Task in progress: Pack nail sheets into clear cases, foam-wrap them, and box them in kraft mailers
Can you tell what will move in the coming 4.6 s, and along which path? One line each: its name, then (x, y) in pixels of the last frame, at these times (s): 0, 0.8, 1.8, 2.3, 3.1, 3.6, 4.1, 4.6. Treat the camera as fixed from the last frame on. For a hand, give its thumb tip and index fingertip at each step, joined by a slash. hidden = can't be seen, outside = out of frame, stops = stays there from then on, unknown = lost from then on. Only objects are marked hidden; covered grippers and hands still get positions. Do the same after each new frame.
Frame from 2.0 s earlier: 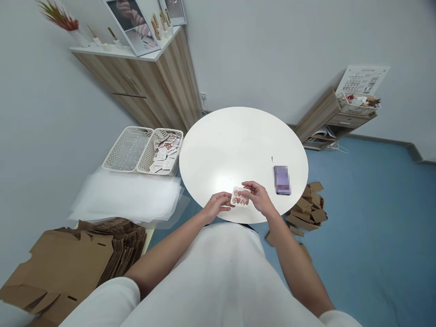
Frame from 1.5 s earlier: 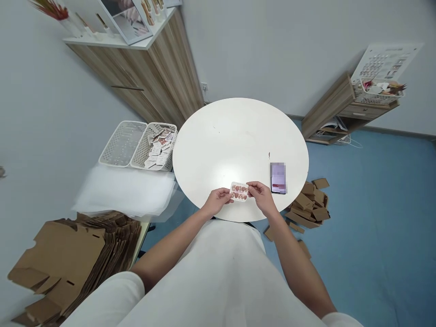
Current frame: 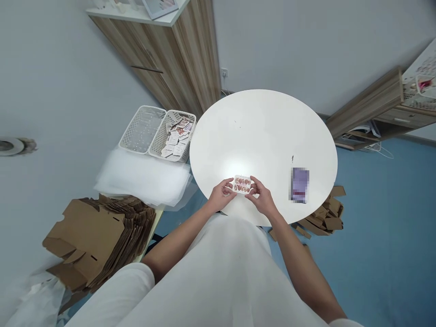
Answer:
white card of reddish press-on nails: (242, 184) (203, 167) (203, 165) (202, 164) (202, 155) stops
left hand: (236, 194)/(234, 180) (199, 173)/(200, 163) (198, 175)/(201, 166) (196, 176)/(199, 166) (196, 172)/(198, 160) (195, 171)/(198, 159) (194, 172)/(197, 160) (194, 178)/(198, 172)
right hand: (247, 195)/(251, 177) (207, 174)/(210, 160) (208, 173)/(209, 161) (206, 174)/(209, 162) (199, 173)/(204, 162) (199, 172)/(204, 161) (200, 172)/(205, 161) (209, 182)/(209, 173)

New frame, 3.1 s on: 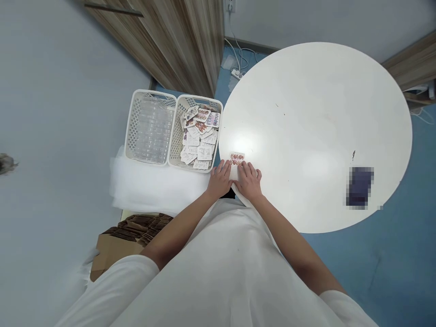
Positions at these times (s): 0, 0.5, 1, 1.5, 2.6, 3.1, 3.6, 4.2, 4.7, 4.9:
clear hinged plastic case: hidden hidden hidden hidden hidden hidden hidden (163, 113) (160, 113) (152, 117)
left hand: (232, 180)/(232, 165) (231, 178)/(232, 163) (231, 180)/(232, 165) (233, 190)/(236, 181) (199, 230)/(201, 219) (177, 215)/(176, 200) (162, 150)/(155, 137) (167, 122)/(156, 107) (161, 122)/(149, 105) (154, 126)/(138, 107)
right hand: (236, 181)/(239, 166) (236, 180)/(239, 165) (239, 181)/(242, 167) (254, 196)/(252, 184) (222, 211)/(216, 206) (197, 194)/(193, 188) (177, 131)/(173, 123) (170, 115)/(169, 115) (170, 115)/(166, 111) (162, 117)/(158, 113)

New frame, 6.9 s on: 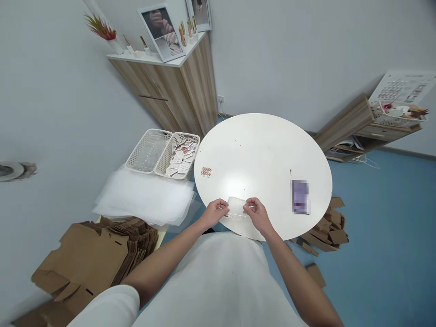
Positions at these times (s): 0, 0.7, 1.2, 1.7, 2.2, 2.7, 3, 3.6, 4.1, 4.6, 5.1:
clear hinged plastic case: (236, 206) (244, 200) (239, 202) (236, 202) (237, 203) (241, 201) (241, 200) (240, 201) (240, 202) (242, 199) (244, 198)
left hand: (230, 209)/(228, 207) (237, 204)/(235, 200) (233, 202)/(233, 198) (230, 194)/(229, 190) (232, 194)/(232, 190) (234, 197)/(234, 188) (236, 213)/(237, 188) (235, 212)/(235, 187) (235, 214)/(235, 186) (236, 213)/(238, 188) (238, 211)/(239, 185)
right hand: (245, 205)/(246, 202) (245, 209)/(249, 205) (247, 200)/(248, 198) (245, 209)/(249, 194) (241, 217)/(248, 197) (245, 214)/(251, 196) (244, 213)/(252, 197) (242, 216)/(247, 197) (243, 215)/(246, 200) (244, 213)/(247, 198) (245, 212)/(249, 196)

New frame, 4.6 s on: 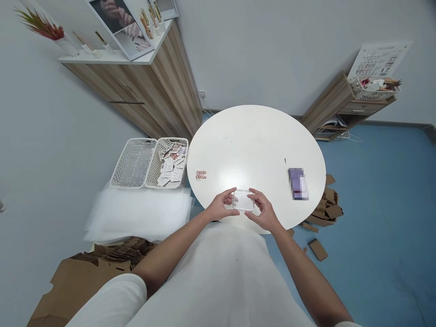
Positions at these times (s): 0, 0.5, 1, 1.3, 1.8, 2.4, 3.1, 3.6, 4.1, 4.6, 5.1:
left hand: (239, 215)/(237, 188) (241, 212)/(238, 185) (243, 213)/(240, 188) (242, 214)/(240, 188) (243, 212)/(240, 186) (245, 216)/(244, 190) (247, 215)/(245, 188) (246, 213)/(243, 186) (240, 207)/(239, 195) (239, 207)/(239, 197) (239, 206)/(237, 194)
right hand: (247, 213)/(248, 197) (248, 212)/(249, 195) (249, 213)/(251, 197) (249, 214)/(251, 197) (248, 212)/(249, 197) (250, 216)/(252, 201) (251, 215)/(254, 200) (250, 212)/(254, 197) (251, 211)/(252, 196) (259, 189)/(255, 185) (260, 190)/(258, 184)

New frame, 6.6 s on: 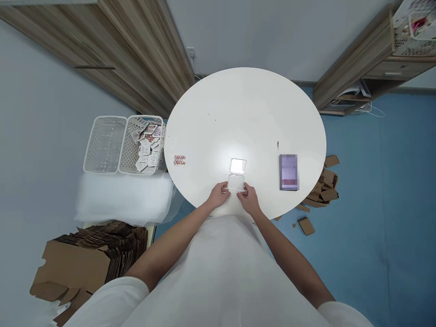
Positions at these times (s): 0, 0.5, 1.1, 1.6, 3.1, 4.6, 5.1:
white card of reddish press-on nails: (179, 160) (179, 160) (179, 160) (179, 161) (182, 165) (236, 181) (236, 181)
left hand: (229, 194)/(229, 184) (229, 194)/(230, 183) (180, 179)/(179, 170) (177, 170)/(175, 155) (180, 172)/(180, 158) (230, 189)/(232, 175) (231, 190)/(230, 172)
right hand: (239, 194)/(242, 182) (239, 193)/(244, 182) (211, 187)/(214, 176) (186, 170)/(190, 158) (189, 172)/(191, 159) (242, 190)/(242, 175) (243, 191)/(242, 175)

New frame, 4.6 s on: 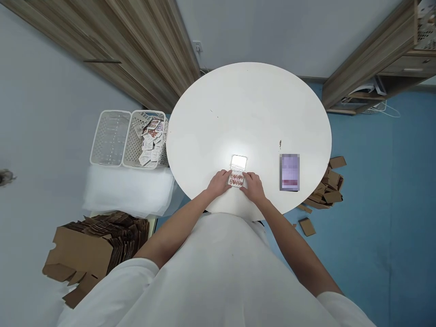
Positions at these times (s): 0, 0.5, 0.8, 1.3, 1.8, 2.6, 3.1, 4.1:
white card of reddish press-on nails: (236, 179) (236, 179) (236, 180) (226, 189) (201, 207) (192, 223) (190, 228) (204, 220)
clear hinged plastic case: (237, 174) (236, 175) (236, 176) (227, 184) (203, 201) (197, 216) (193, 224) (206, 219)
left hand: (230, 187)/(233, 173) (230, 188)/(231, 170) (232, 189)/(229, 176) (225, 184)/(220, 182) (194, 202)/(200, 194) (183, 217)/(192, 208) (182, 220)/(191, 210) (196, 224)/(203, 206)
right hand: (242, 188)/(242, 174) (242, 189)/(243, 174) (241, 190)/(243, 173) (233, 196)/(236, 181) (211, 213)/(219, 196) (209, 215)/(216, 199) (210, 222)/(208, 209) (215, 230)/(220, 215)

